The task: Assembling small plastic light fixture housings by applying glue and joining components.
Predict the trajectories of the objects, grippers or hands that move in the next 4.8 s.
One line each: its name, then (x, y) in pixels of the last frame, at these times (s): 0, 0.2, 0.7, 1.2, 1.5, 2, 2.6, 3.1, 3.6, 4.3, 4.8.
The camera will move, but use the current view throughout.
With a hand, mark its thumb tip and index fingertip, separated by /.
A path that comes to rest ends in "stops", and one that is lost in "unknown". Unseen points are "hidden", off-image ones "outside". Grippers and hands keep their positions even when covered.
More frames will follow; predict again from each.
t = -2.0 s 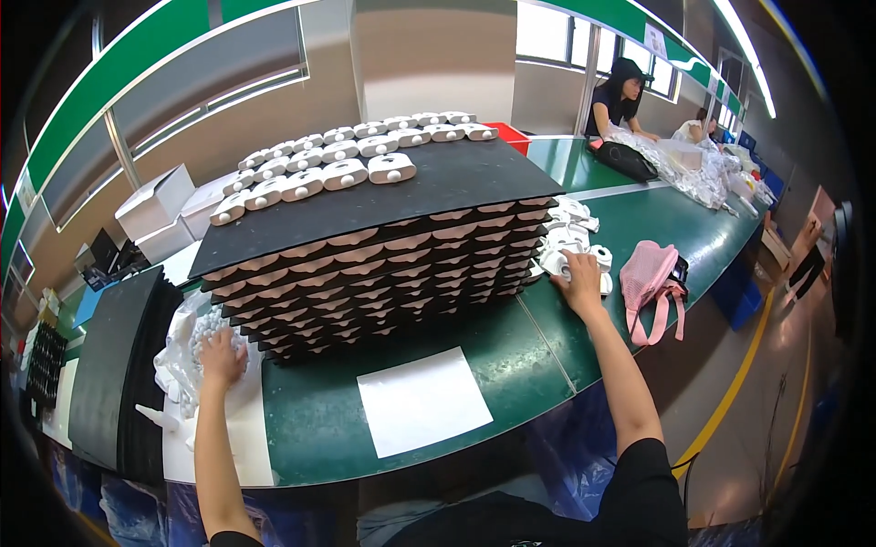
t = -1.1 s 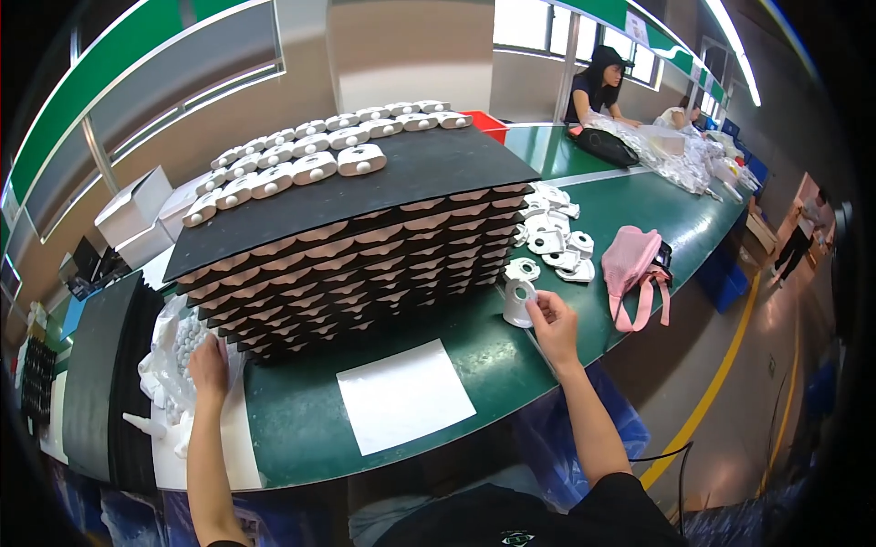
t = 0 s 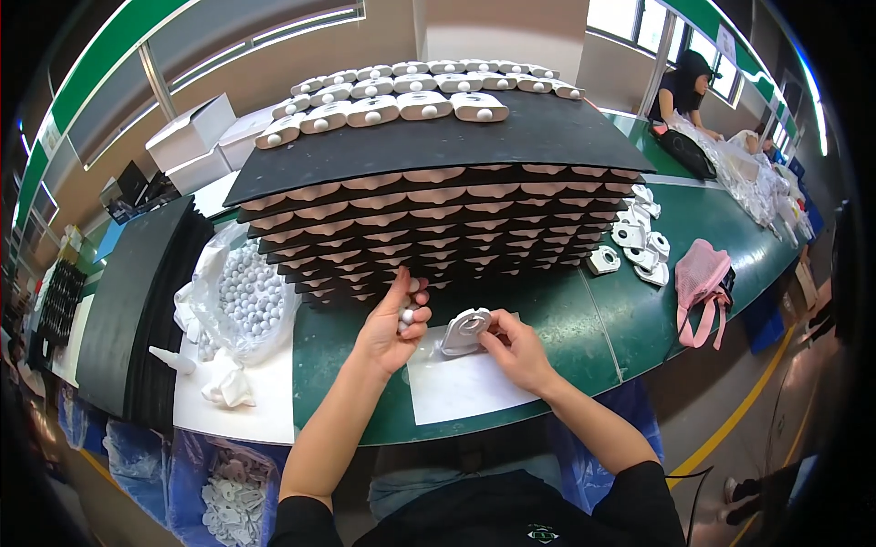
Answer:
white plastic housing: (464, 332) (472, 329) (478, 323) (519, 328) (492, 345) (515, 307) (511, 308) (532, 244) (517, 102) stops
white plastic housing: (604, 260) (604, 260) (604, 260) (604, 260) (604, 260) (604, 260) (604, 260) (604, 260) (604, 260) (604, 269) (604, 329)
handful of small white balls: (408, 313) (410, 317) (418, 322) (430, 321) (431, 320) (439, 326) (437, 329) (428, 328) stops
left hand: (401, 271)/(419, 286) (407, 282)/(424, 282) (429, 297)/(437, 286) (455, 317)/(457, 309) (454, 318)/(460, 305) (468, 329)/(468, 317) (476, 340)/(468, 327) (465, 337)/(447, 338) (415, 294)/(437, 301) (425, 296)/(432, 303) (432, 298)/(439, 289)
right hand: (484, 337)/(480, 329) (488, 333)/(487, 326) (490, 332)/(488, 325) (510, 336)/(521, 320) (511, 352)/(515, 352) (519, 317)/(518, 302) (513, 320)/(508, 304) (549, 255)/(553, 230) (534, 95)/(534, 100) (609, 281)/(605, 273) (612, 329)/(622, 314)

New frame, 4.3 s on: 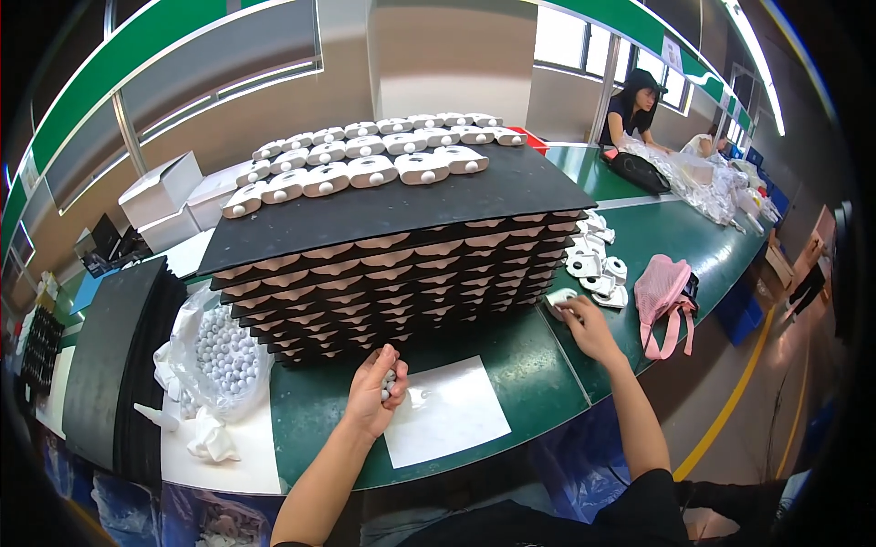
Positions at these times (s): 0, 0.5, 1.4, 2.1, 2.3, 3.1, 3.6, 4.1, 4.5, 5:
white plastic housing: (561, 302) (566, 358) (431, 378) (458, 361) (477, 356) (478, 372) (468, 356) (459, 374) (480, 298) (504, 157)
left hand: (389, 348)/(397, 355) (396, 350)/(402, 340) (392, 348)/(395, 346) (402, 355)/(407, 344) (413, 360)/(421, 351) (429, 372)/(428, 353) (441, 389)/(433, 369) (454, 414)/(441, 396) (437, 400)/(427, 349) (394, 366)/(399, 345)
right hand: (568, 312)/(563, 305) (576, 357)/(584, 341) (450, 380)/(446, 372) (462, 369)/(458, 363) (482, 362)/(477, 355) (481, 377)/(484, 367) (479, 361)/(472, 350) (470, 380)/(459, 364) (505, 297)/(505, 268) (512, 140)/(514, 146)

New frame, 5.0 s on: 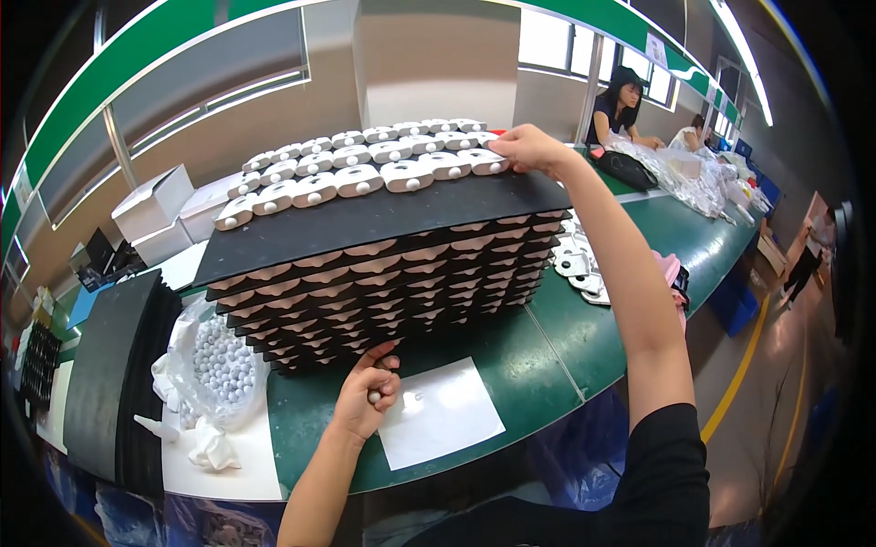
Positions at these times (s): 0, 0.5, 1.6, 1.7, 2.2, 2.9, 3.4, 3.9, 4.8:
white plastic housing: (584, 283) (591, 291) (423, 379) (421, 381) (419, 390) (469, 366) (452, 395) (468, 368) (508, 227)
handful of small white balls: (375, 395) (384, 391) (377, 367) (377, 369) (385, 353) (390, 378) (391, 378) (398, 388) hidden
left hand: (385, 371)/(388, 350) (385, 357)/(396, 362) (377, 353)/(382, 352) (377, 353)/(382, 352) (381, 355)/(384, 346) (410, 372)/(413, 357) (411, 370)/(416, 355) (429, 388)/(428, 379) (430, 396)/(413, 400)
right hand: (491, 143)/(495, 150) (588, 291)/(597, 282) (439, 381)/(436, 375) (439, 382)/(436, 375) (441, 385)/(434, 377) (467, 375)/(468, 361) (465, 397)/(462, 391) (470, 368)/(467, 361) (533, 243)/(539, 215)

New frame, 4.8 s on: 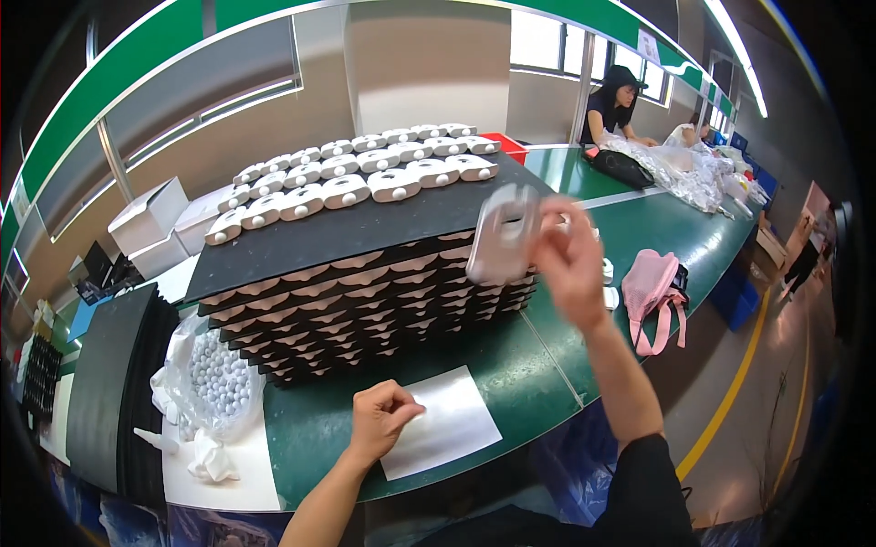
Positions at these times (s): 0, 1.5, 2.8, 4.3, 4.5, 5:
white plastic housing: (502, 235) (512, 167) stops
glue bottle with blue label: (164, 443) hidden (436, 356) (456, 363) (450, 358) (437, 386)
white glue bottle cap: (144, 433) hidden (342, 356) (385, 365) (384, 364) (394, 376)
left hand: (428, 406)/(411, 409) (141, 413)/(124, 416) (337, 351)/(351, 349) (392, 364)/(394, 366) (376, 358)/(376, 379) (410, 382)/(417, 368)
right hand: (529, 251)/(534, 221) (564, 299)/(564, 289) (433, 368)/(434, 358) (452, 361)/(457, 361) (455, 358)/(454, 354) (444, 383)/(446, 391)

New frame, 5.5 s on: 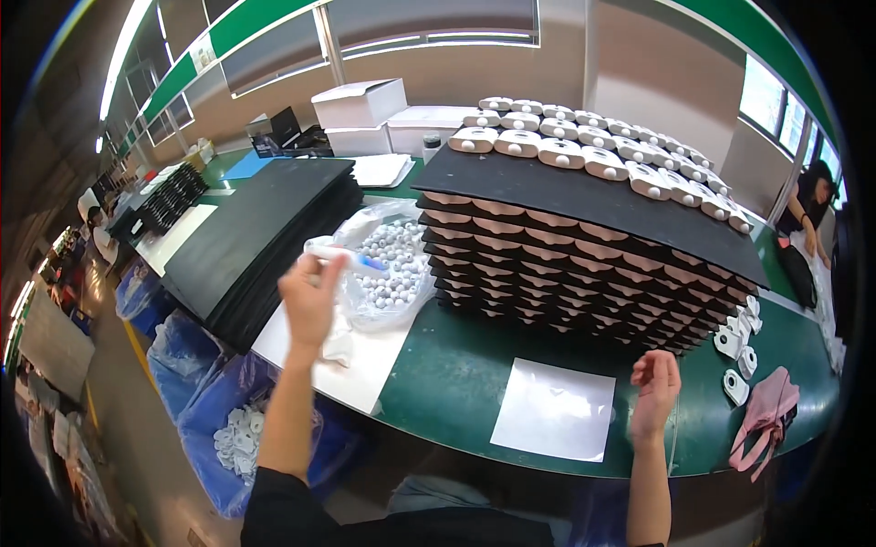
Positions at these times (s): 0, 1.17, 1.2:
white plastic housing: (735, 387) (683, 384) (684, 383)
glue bottle with blue label: (359, 261) (305, 294) (303, 295)
white glue bottle cap: (322, 252) (284, 275) (284, 275)
handful of small white balls: hidden (336, 307) (359, 312)
left hand: (344, 261)/(343, 258) (341, 287)/(335, 266) (365, 292)/(361, 272)
right hand: (662, 355)/(647, 357) (684, 410)/(691, 387) (686, 409)/(691, 389)

